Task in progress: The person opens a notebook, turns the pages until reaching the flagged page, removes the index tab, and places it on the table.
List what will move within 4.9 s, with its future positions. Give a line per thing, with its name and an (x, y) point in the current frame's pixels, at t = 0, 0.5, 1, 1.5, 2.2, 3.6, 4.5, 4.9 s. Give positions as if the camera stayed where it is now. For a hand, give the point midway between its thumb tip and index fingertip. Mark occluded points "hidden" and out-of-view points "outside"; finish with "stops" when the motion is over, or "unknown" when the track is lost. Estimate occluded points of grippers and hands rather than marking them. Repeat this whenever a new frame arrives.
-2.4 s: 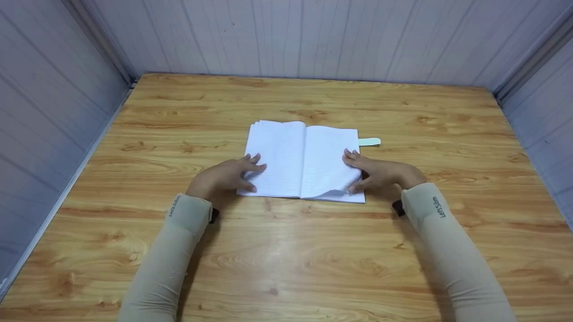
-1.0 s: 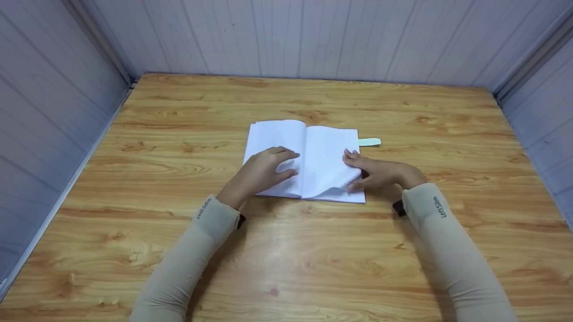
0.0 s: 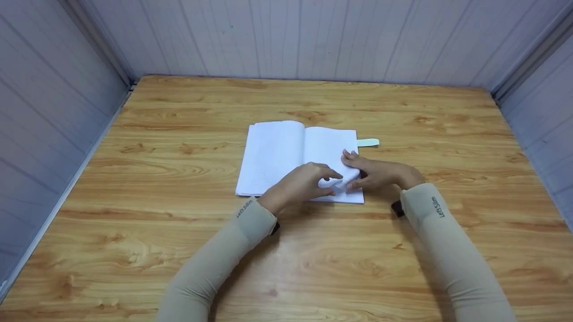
left hand: (337, 184) (335, 185) (333, 181) (331, 169) (311, 144) (278, 146) (264, 175) (260, 178)

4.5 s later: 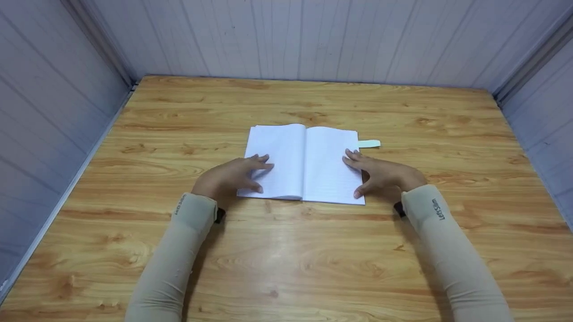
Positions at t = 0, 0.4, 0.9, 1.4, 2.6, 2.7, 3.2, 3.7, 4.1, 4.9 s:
left hand: (265, 176) (262, 179) (260, 178) (260, 178) (260, 179) (262, 177) (290, 167) (328, 179) (338, 185) (334, 177)

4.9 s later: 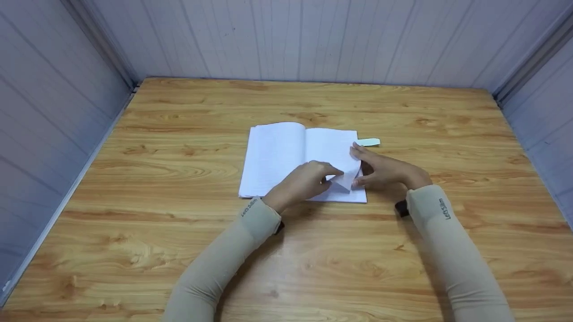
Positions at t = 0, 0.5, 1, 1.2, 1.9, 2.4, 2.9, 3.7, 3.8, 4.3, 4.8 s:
left hand: (333, 177) (332, 161) (315, 145) (306, 145) (294, 153) (279, 175) (270, 179) stops
right hand: (349, 163) (358, 150) (352, 157) (350, 160) (347, 167) (346, 172) (347, 174) (347, 164) (348, 158) (351, 135) (355, 132)

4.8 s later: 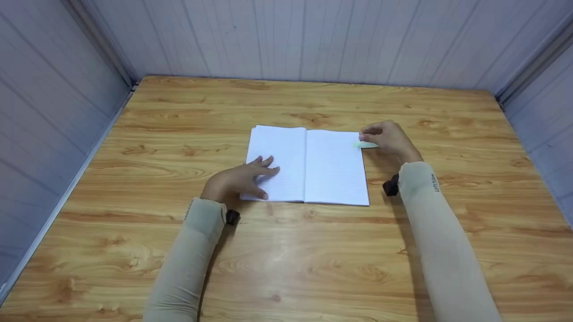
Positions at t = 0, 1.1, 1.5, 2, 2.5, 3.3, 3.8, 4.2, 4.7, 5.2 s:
pale green index tab: (365, 145) (361, 145) (360, 145) (359, 145) (359, 145) (366, 143) (374, 143) (377, 144) stops
right hand: (358, 134) (357, 142) (357, 142) (358, 143) (358, 143) (364, 140) (372, 139) (376, 140) stops

